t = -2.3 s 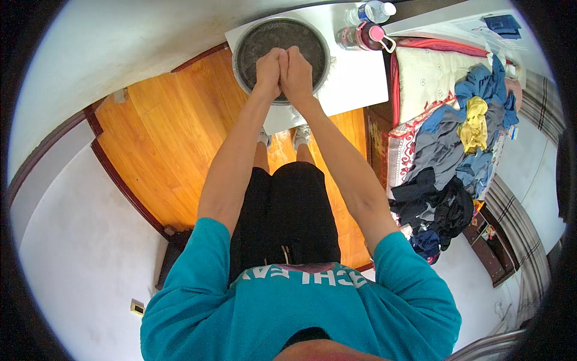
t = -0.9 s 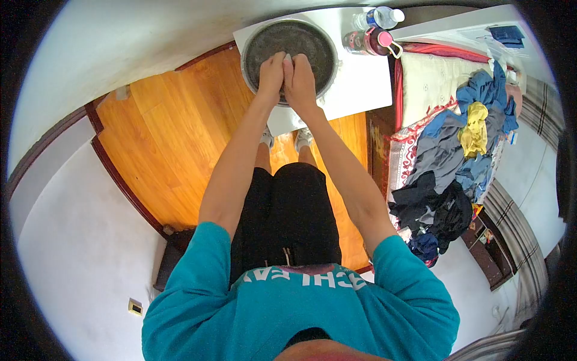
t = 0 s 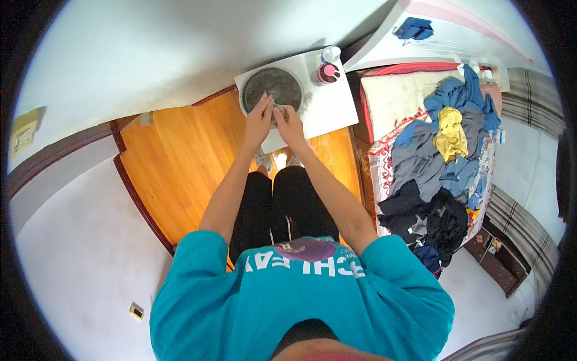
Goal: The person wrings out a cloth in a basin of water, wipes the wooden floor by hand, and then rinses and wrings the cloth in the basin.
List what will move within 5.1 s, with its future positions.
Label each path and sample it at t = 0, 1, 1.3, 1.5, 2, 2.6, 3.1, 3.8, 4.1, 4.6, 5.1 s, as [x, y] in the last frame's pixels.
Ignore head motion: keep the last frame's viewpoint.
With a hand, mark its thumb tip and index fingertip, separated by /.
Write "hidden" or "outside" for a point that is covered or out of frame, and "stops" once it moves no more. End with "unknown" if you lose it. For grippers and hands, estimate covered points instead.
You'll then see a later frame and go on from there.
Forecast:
grey-green cleaning cloth: [274, 108] [350, 232] [342, 273] [336, 290] [340, 305] [359, 317] [362, 326] [380, 326] [389, 323] [401, 317] [410, 314]
left hand: [270, 105]/[271, 96] [354, 210]/[354, 209] [347, 260]/[348, 256] [346, 280]/[348, 276] [353, 298]/[351, 297] [368, 313]/[373, 310] [366, 323]/[368, 321] [384, 324]/[384, 324] [393, 320]/[394, 319] [404, 315]/[405, 314] [412, 313]/[413, 312]
right hand: [277, 110]/[277, 110] [348, 246]/[351, 243] [337, 286]/[337, 284] [330, 301]/[328, 299] [334, 312]/[332, 311] [352, 322]/[350, 323] [357, 330]/[355, 330] [376, 328]/[374, 328] [387, 325]/[385, 325] [400, 319]/[398, 319] [409, 315]/[407, 315]

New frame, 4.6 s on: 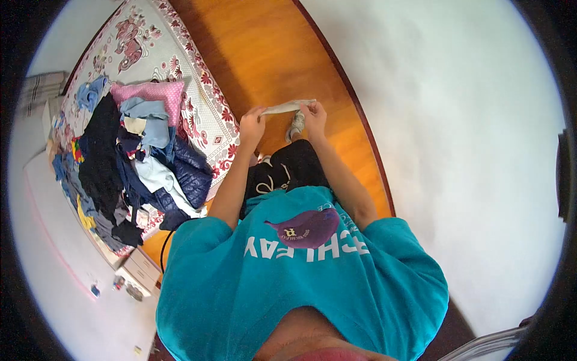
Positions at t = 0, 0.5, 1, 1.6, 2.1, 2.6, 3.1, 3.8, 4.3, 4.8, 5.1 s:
grey-green cleaning cloth: [286, 107] [289, 61] [262, 20] outside outside outside outside [255, 2] [266, 30] [285, 48] [291, 42]
left hand: [264, 114]/[265, 107] [268, 70]/[268, 64] [244, 28]/[244, 24] outside outside outside outside outside [267, 27]/[274, 30] [283, 43]/[291, 48] [290, 37]/[298, 41]
right hand: [302, 103]/[304, 108] [302, 56]/[306, 61] [277, 14]/[281, 18] outside outside outside outside [246, 9]/[245, 11] [260, 30]/[264, 34] [279, 44]/[285, 46] [283, 36]/[290, 39]

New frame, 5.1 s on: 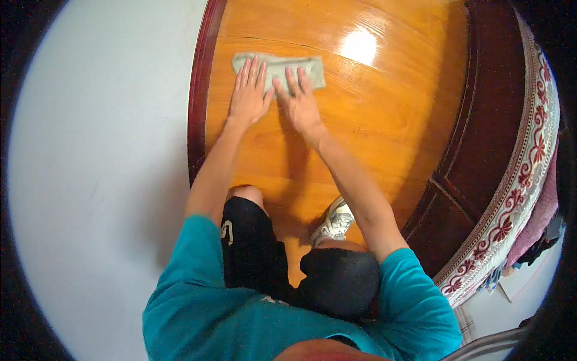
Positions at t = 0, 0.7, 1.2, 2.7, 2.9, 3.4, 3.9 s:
grey-green cleaning cloth: [279, 72] [249, 72] [287, 99] [411, 107] [411, 137] [392, 165] [409, 161]
left hand: [271, 88]/[262, 63] [241, 72]/[234, 49] [285, 105]/[265, 86] [409, 104]/[413, 84] [409, 135]/[417, 118] [386, 168]/[393, 149] [406, 163]/[418, 149]
right hand: [283, 99]/[276, 80] [244, 82]/[237, 63] [292, 114]/[275, 100] [408, 113]/[411, 100] [405, 143]/[410, 132] [389, 174]/[391, 162] [404, 169]/[409, 157]

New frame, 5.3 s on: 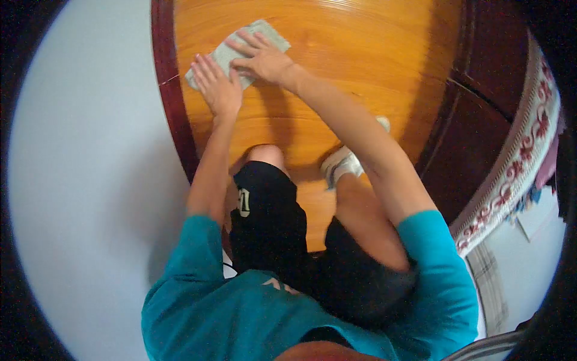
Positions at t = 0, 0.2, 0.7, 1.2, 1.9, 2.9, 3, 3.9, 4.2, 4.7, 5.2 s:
grey-green cleaning cloth: [237, 57] [239, 59] [321, 53] [370, 110] [374, 62] [373, 87] [362, 73] [263, 112] [313, 91] [364, 109] [364, 132]
left hand: [235, 68]/[207, 55] [236, 71]/[209, 61] [320, 61]/[299, 43] [365, 118]/[367, 98] [373, 67]/[374, 46] [374, 92]/[375, 72] [363, 71]/[365, 51] [251, 118]/[246, 97] [307, 100]/[304, 77] [357, 115]/[361, 94] [358, 140]/[359, 121]
right hand: [242, 72]/[234, 62] [241, 74]/[238, 66] [322, 66]/[321, 58] [369, 123]/[370, 115] [375, 73]/[373, 58] [384, 100]/[387, 85] [377, 82]/[378, 68] [271, 123]/[257, 114] [320, 103]/[310, 94] [368, 119]/[365, 110] [370, 141]/[366, 133]

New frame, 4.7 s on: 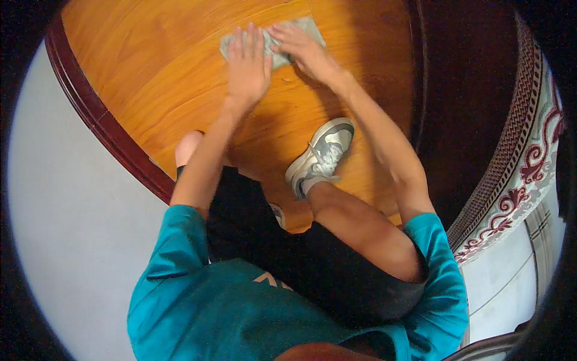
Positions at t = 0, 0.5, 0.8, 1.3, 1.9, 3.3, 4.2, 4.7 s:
grey-green cleaning cloth: [272, 44] [295, 72] [293, 6] [333, 101] [216, 55] [159, 121] [167, 142] [234, 104]
left hand: [269, 55]/[257, 30] [296, 85]/[283, 61] [304, 10]/outside [328, 114]/[333, 90] [214, 62]/[195, 41] [163, 125]/[143, 120] [181, 148]/[158, 146] [255, 116]/[223, 105]
right hand: [289, 53]/[271, 45] [308, 80]/[293, 71] [313, 6]/outside [346, 115]/[336, 106] [237, 58]/[211, 50] [165, 126]/[161, 119] [172, 150]/[158, 148] [238, 114]/[222, 107]

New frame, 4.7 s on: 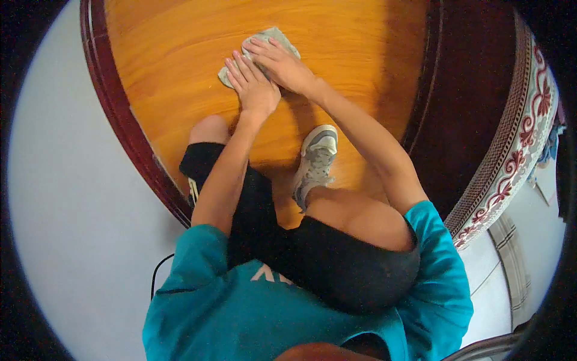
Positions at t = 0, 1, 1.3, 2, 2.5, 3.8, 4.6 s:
grey-green cleaning cloth: [258, 58] [349, 91] [338, 38] [271, 53] [178, 96] [339, 86] [377, 60]
left hand: [271, 79]/[243, 56] [343, 103]/[351, 79] [325, 46]/[331, 24] [268, 65]/[253, 39] [179, 109]/[154, 101] [336, 95]/[339, 68] [372, 62]/[382, 42]
right hand: [260, 68]/[247, 54] [351, 100]/[353, 85] [350, 42]/[350, 25] [276, 56]/[266, 38] [183, 100]/[167, 93] [344, 100]/[339, 83] [375, 71]/[380, 55]

